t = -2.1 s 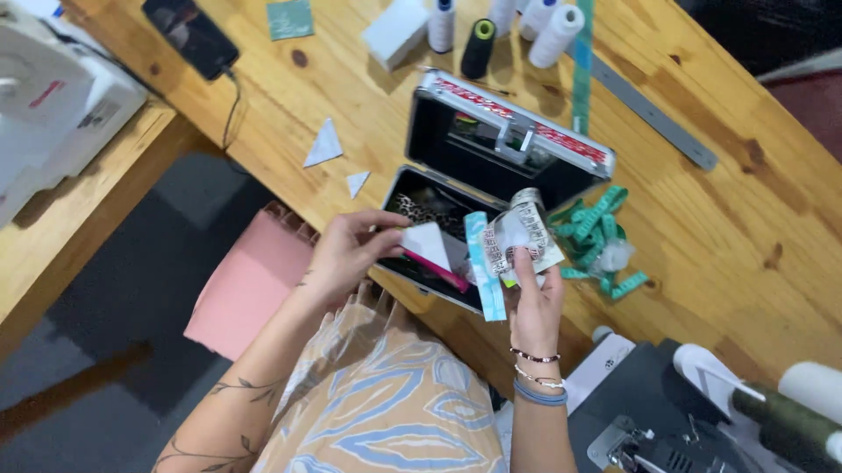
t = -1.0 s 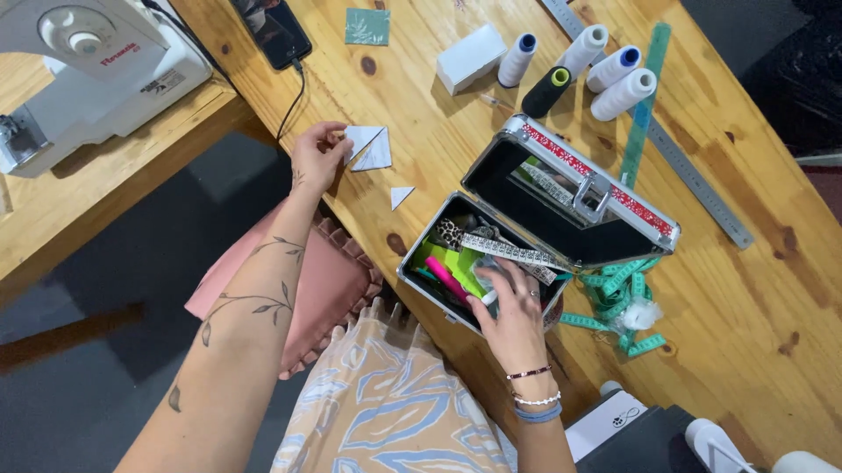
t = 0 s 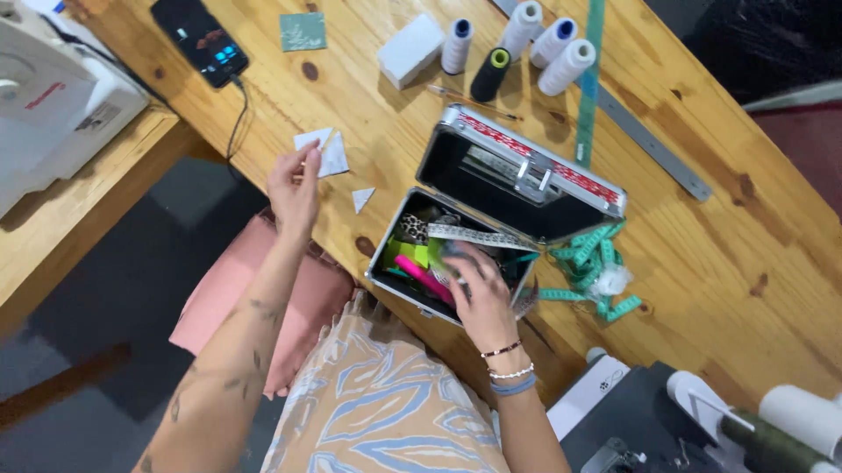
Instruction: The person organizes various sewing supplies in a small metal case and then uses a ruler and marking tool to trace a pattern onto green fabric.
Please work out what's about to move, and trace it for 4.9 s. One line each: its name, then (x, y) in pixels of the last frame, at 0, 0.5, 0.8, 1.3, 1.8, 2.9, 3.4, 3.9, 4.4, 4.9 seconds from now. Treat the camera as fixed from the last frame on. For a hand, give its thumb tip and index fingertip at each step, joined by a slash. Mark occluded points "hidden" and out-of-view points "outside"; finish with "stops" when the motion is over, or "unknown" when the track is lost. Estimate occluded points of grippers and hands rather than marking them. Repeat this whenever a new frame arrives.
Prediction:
white paper triangle with writing: hidden (467, 274) (467, 275) (467, 277) (449, 232) (313, 144) (365, 160) (391, 160) (382, 168) (382, 168)
green measuring tape: (592, 269) (592, 269) (592, 269) (592, 269) (592, 269) (596, 256) (595, 259) (645, 307) (450, 253) (452, 240)
white printed card: (447, 260) (525, 254) (504, 255) (549, 255) (531, 258) (421, 267) (421, 267) (421, 267) hidden hidden
light blue patterned strip: hidden (493, 266) (476, 283) (423, 285) (423, 285) (423, 285) (423, 285) (423, 285) hidden hidden
left hand: (314, 152)/(312, 140) (435, 213)/(441, 203) (462, 243)/(467, 226) (454, 258)/(475, 254) (445, 241)/(445, 229) (304, 143)/(301, 130) (357, 156)/(354, 144) (396, 176)/(397, 162) (434, 240)/(441, 225) (522, 320)/(526, 282)
right hand: (446, 278)/(444, 260) (545, 267)/(551, 258) (538, 266)/(530, 261) (577, 276)/(576, 269) (559, 277)/(559, 270) (559, 264)/(572, 263) (585, 259)/(612, 255) (651, 308)/(656, 273) (466, 279)/(460, 237) (563, 304)/(591, 287)

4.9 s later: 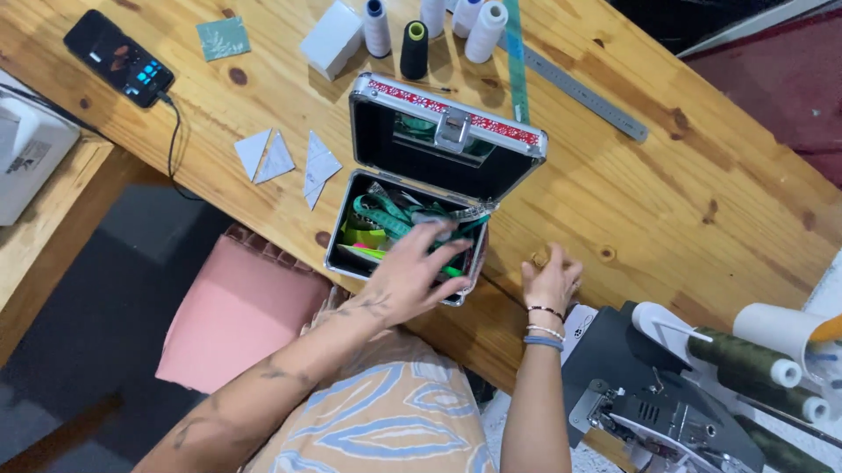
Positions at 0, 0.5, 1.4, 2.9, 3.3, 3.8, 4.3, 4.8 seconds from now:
green measuring tape: (392, 218) (390, 216) (357, 202) (414, 237) stops
white measuring tape: (474, 217) (477, 249) hidden (425, 262) (452, 244) stops
left hand: (470, 282)/(468, 245) (487, 256)/(473, 216) (415, 246)/(421, 201) (412, 256)/(410, 215) (370, 178)/(378, 167) (442, 158)/(452, 138) (447, 161)/(450, 150) (450, 155)/(454, 146)
right hand: (525, 267)/(549, 246) (481, 253)/(484, 238) (400, 232)/(399, 215) (431, 240)/(429, 228) (465, 254)/(466, 244) (462, 262)/(472, 247) (460, 257)/(469, 243) (454, 268)/(475, 231)

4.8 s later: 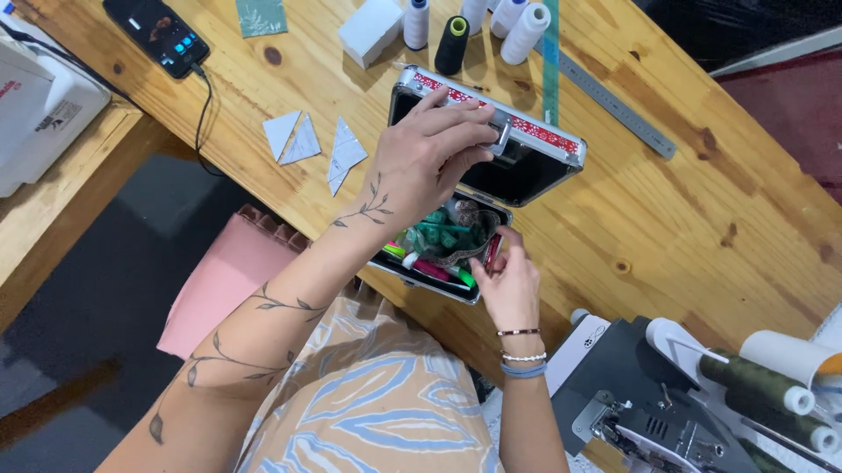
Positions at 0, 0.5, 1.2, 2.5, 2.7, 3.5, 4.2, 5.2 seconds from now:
red patterned metal case: (471, 191) (436, 221) (427, 235) (430, 223) (435, 219) (446, 180) (432, 189) (481, 143)
white paper triangle: (279, 131) (279, 131) (279, 131) (285, 145) (286, 147) (301, 142) (303, 138) (295, 141)
white paper triangle: (303, 143) (303, 143) (303, 143) (302, 125) (298, 134) (308, 133) (309, 133) (356, 154)
left hand: (495, 148)/(501, 139) (413, 301)/(417, 294) (399, 326)/(385, 306) (324, 144)/(286, 124) (353, 166)/(327, 150) (338, 179)/(332, 168) (320, 151)/(287, 128) (351, 166)/(334, 136)
right hand: (475, 264)/(500, 229) (554, 268)/(553, 265) (392, 301)/(422, 227) (394, 288)/(425, 233) (392, 285)/(424, 226) (407, 246)/(417, 179) (425, 203)/(434, 161) (506, 93)/(497, 103)

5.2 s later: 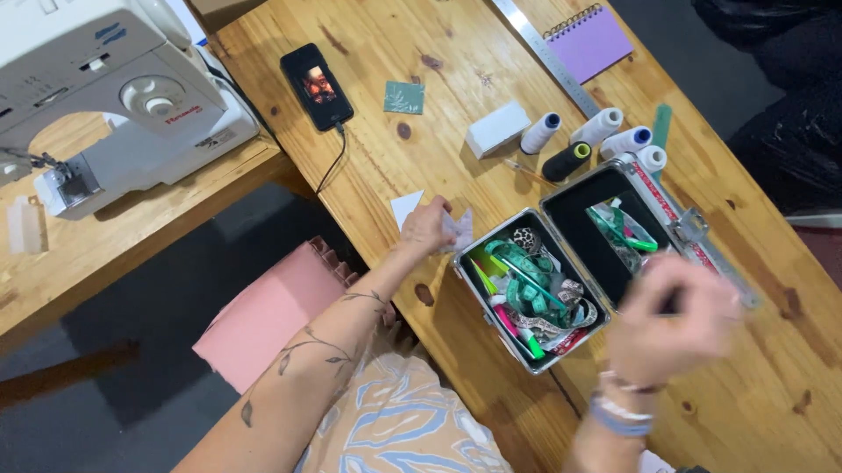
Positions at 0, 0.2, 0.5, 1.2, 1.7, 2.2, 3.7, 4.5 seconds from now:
white paper triangle: (405, 206) (404, 199) (367, 194) hidden hidden hidden hidden hidden
white paper triangle: (453, 229) hidden hidden hidden hidden (523, 290) hidden hidden
white paper triangle with writing: (460, 230) (424, 201) (389, 189) (395, 202) (432, 206) (444, 217) (357, 385) outside
left hand: (449, 241)/(440, 210) (424, 216)/(405, 184) (388, 201)/(363, 176) (388, 203)/(396, 201) (438, 211)/(442, 201) (455, 217)/(450, 214) (361, 368)/(365, 358) outside
right hand: (674, 255)/(658, 256) (437, 274)/(435, 271) (402, 219)/(416, 189) (422, 189)/(422, 178) (448, 217)/(456, 202) (533, 288)/(538, 281) (492, 304)/(486, 297) outside

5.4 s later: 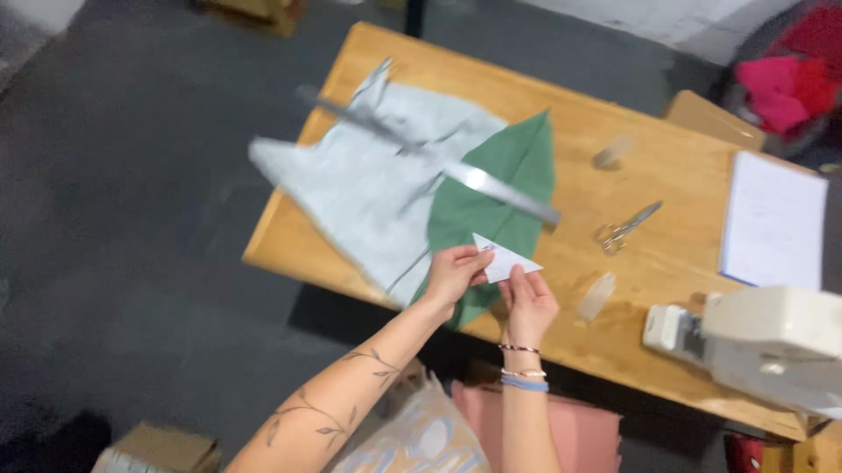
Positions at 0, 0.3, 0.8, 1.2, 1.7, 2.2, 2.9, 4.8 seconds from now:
white paper triangle with writing: (503, 260) (523, 224) (525, 225) (526, 223) (527, 220) (528, 218) (547, 263) hidden
left hand: (495, 254)/(486, 254) (510, 211)/(498, 217) (512, 208)/(499, 214) (513, 205)/(503, 211) (514, 203)/(504, 210) (514, 202)/(505, 208) (482, 237)/(485, 235) unknown
right hand: (512, 266)/(518, 268) (533, 228)/(537, 235) (536, 224)/(538, 228) (540, 226)/(539, 228) (541, 219)/(540, 221) (542, 220)/(541, 225) (550, 277)/(566, 279) outside

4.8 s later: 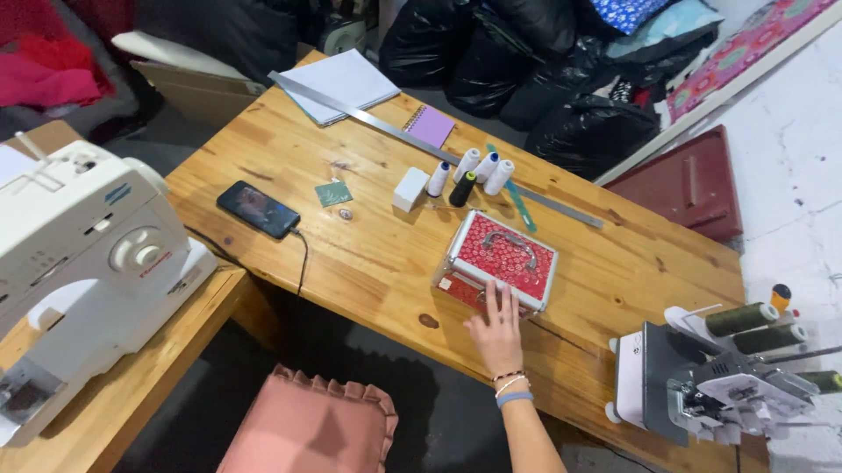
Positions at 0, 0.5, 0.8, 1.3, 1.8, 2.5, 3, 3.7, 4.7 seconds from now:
thin marking pen: (454, 208) hidden hidden hidden hidden outside hidden hidden hidden
right hand: (464, 317)/(478, 316) (422, 220)/(423, 204) (424, 220)/(424, 216) (189, 431)/(177, 415) outside outside outside outside outside

